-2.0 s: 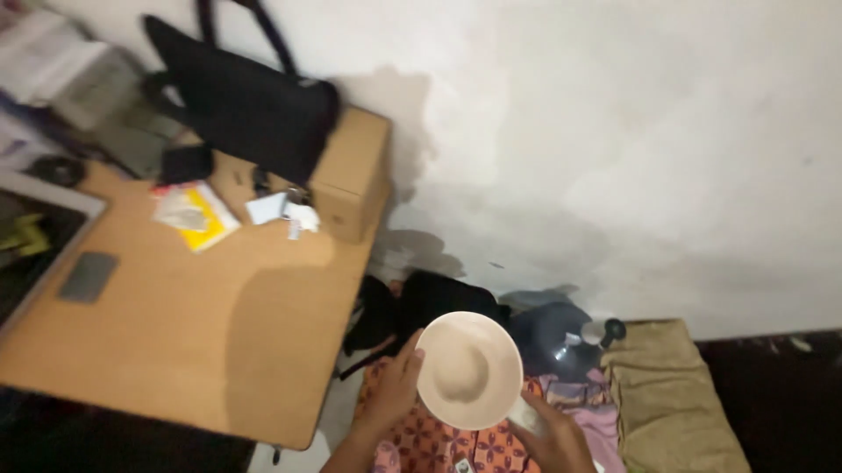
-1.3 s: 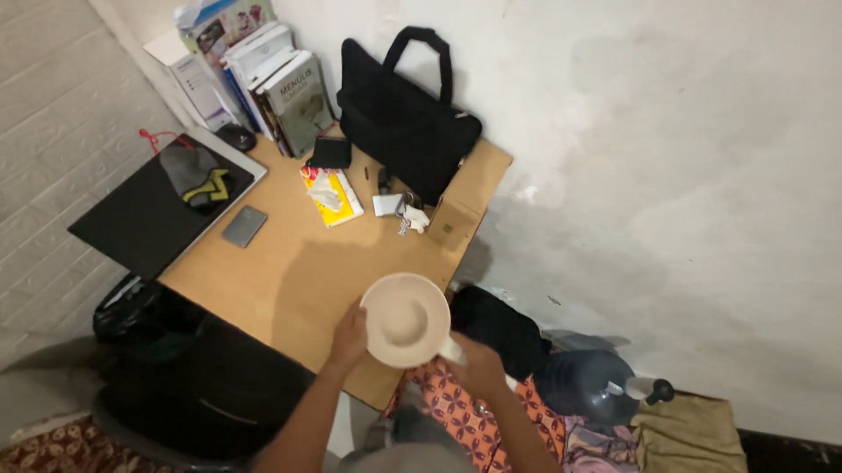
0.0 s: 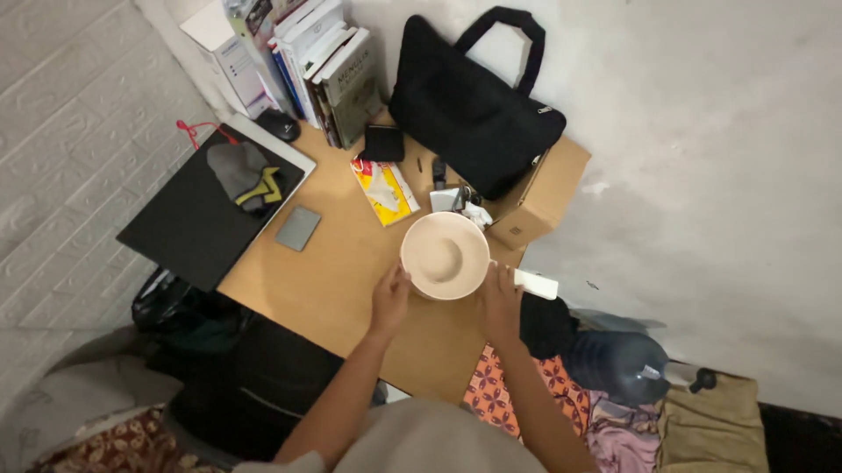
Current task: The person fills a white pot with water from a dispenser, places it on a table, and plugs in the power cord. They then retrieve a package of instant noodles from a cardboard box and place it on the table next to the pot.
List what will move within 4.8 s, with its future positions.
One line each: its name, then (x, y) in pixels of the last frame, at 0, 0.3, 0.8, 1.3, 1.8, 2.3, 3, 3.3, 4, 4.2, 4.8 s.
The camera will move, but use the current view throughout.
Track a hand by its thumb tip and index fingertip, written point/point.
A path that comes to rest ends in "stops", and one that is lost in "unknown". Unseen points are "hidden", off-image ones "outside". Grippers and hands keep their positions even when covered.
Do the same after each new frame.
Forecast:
left hand: (410, 271)/(400, 257) (413, 313)/(407, 288) (438, 363)/(441, 344) (493, 413)/(502, 399) outside/(591, 461) (586, 469)/(587, 451) (458, 413)/(460, 392) (420, 401)/(422, 381) (495, 453)/(502, 439) outside/(533, 466) outside
right hand: (481, 292)/(490, 262) (462, 337)/(469, 302) (471, 371)/(482, 338) (517, 421)/(521, 406) outside (596, 465)/(594, 447) (463, 402)/(460, 386) (427, 391)/(428, 373) (519, 468)/(528, 451) outside outside

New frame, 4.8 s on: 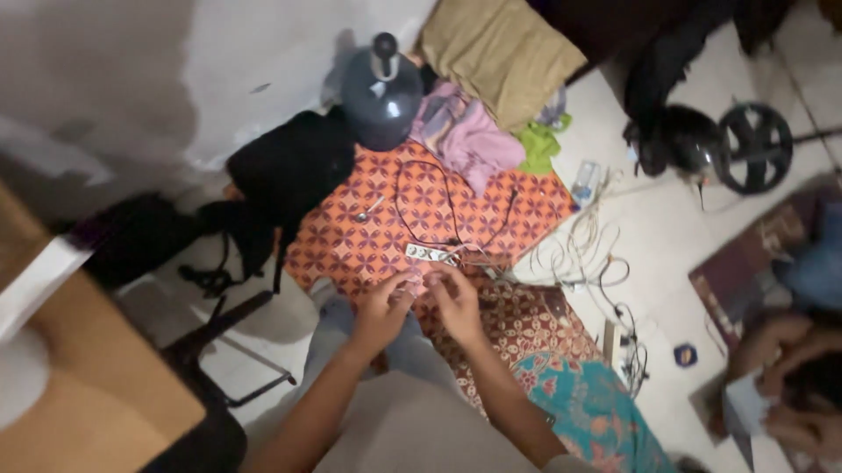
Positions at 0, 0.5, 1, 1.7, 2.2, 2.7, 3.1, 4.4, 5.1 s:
black power cord: (413, 163) (413, 163) (413, 163) (410, 165) (401, 167) (399, 166) (394, 154) stops
white power strip: (433, 255) (433, 255) (433, 255) (433, 255) (433, 255) (427, 253) (429, 217) stops
left hand: (416, 291)/(416, 272) (426, 232)/(430, 220) (436, 217)/(438, 211) (424, 257)/(410, 259) (429, 232)/(427, 233) (415, 256)/(414, 241) (409, 216)/(412, 196) (410, 211)/(411, 207) (413, 208)/(409, 205)
right hand: (435, 279)/(432, 262) (444, 230)/(446, 218) (450, 213)/(451, 205) (442, 207)/(442, 200) (439, 216)/(438, 218) (439, 206)/(441, 206) (423, 207)/(427, 206) (416, 206)/(414, 202) (418, 205)/(417, 199)

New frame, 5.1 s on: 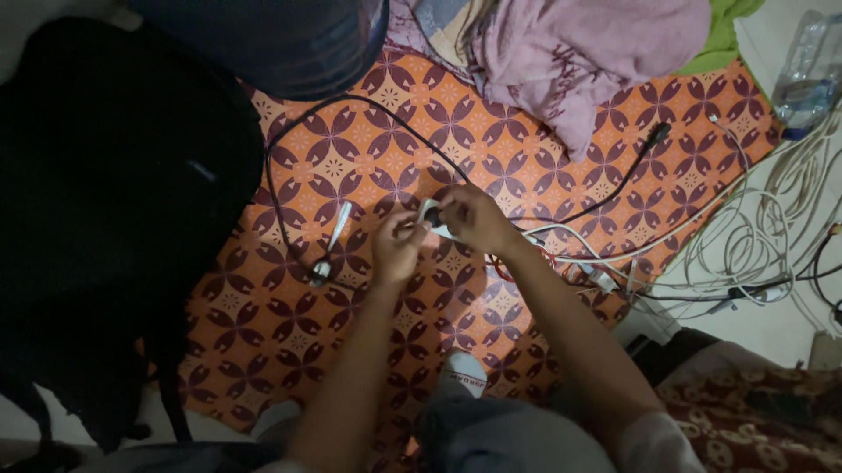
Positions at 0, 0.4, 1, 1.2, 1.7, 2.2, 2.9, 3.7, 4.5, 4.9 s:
black power cord: (358, 99) (359, 100) (361, 96) (366, 98) (375, 115) (326, 138) hidden hidden hidden hidden
left hand: (430, 226)/(418, 218) (432, 229)/(417, 217) (430, 227)/(416, 222) (433, 228)/(415, 221) (429, 230)/(415, 224) (436, 153)/(422, 116) unknown
right hand: (441, 219)/(436, 205) (443, 217)/(440, 209) (435, 229)/(431, 218) (433, 220)/(429, 209) (596, 194)/(608, 193) (483, 163)/(493, 147) unknown

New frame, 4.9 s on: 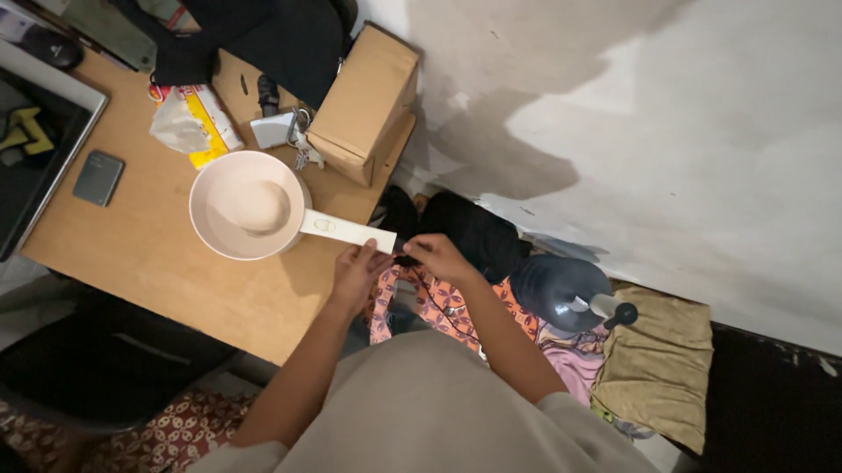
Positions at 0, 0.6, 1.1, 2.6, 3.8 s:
white electric pot with handle: (249, 205) (247, 205) (244, 202) (231, 204) (231, 204)
black power cord: (435, 302) (429, 296) (419, 295) (279, 405) (279, 405)
left hand: (374, 235)/(372, 249) (377, 234)/(373, 248) (375, 233)/(377, 245) (335, 267)/(337, 259) (186, 433)/(185, 413)
right hand: (405, 247)/(403, 249) (401, 253)/(407, 241) (396, 249)/(399, 238) (357, 286)/(362, 266) (302, 387)/(304, 361)

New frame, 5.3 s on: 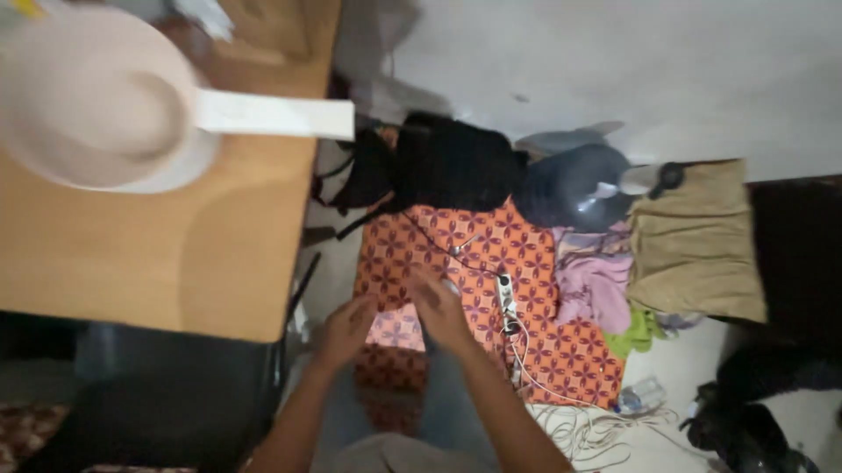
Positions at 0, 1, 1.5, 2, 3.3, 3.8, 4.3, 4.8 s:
open cardboard box with plastic packets: hidden (183, 153) (140, 308) (83, 283) outside outside outside (407, 426)
left hand: (372, 313)/(370, 297) (316, 193)/(294, 196) (158, 427)/outside (124, 418)/(62, 449) outside outside outside outside/(468, 472)
right hand: (412, 295)/(410, 268) (362, 230)/(353, 203) (452, 418)/(431, 390) (536, 416)/(516, 384) (463, 422)/(443, 381) outside/(429, 374) (476, 380)/(461, 353) (501, 322)/(492, 323)

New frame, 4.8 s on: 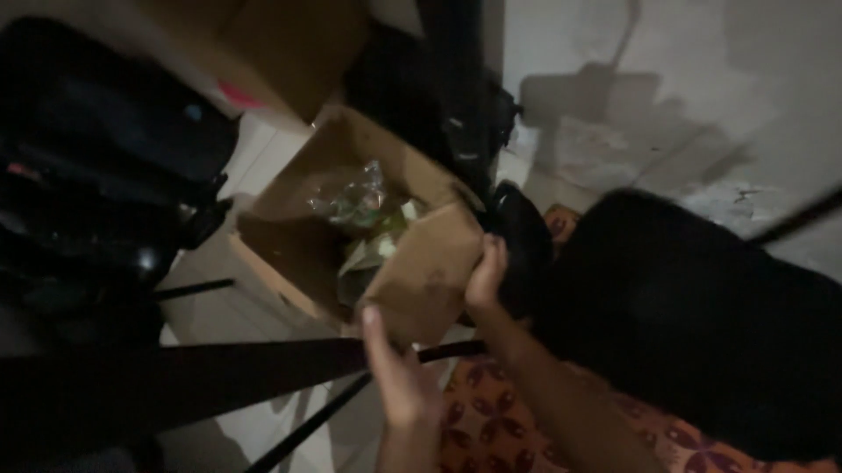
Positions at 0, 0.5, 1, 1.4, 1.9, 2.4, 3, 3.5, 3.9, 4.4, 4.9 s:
open cardboard box with plastic packets: (358, 226) (337, 200) (328, 194) (341, 185) (387, 193) (387, 193) (387, 193) (387, 193) (387, 193) hidden hidden
cardboard box with white shipping label: (263, 46) (263, 46) (263, 46) (277, 19) outside (270, 5) (257, 15) (251, 86) (330, 67) (419, 109) (436, 97)
left hand: (370, 317)/(392, 289) (357, 292)/(349, 285) (342, 240)/(300, 260) (361, 256)/(320, 260) (327, 154)/(276, 191) (266, 136)/(288, 117) (301, 143)/(288, 164) (269, 213)/(231, 221) (321, 194)/(293, 202) (412, 128)/(410, 136) (401, 101)/(386, 86)
right hand: (489, 238)/(480, 240) (434, 222)/(429, 227) (228, 95)/(251, 85) (234, 49)/(255, 48) (308, 114)/(318, 83) (334, 125)/(341, 112) (356, 61)/(373, 58) (371, 112)/(373, 94) (439, 126)/(449, 125) (495, 104)/(496, 102) (495, 130)/(481, 126)

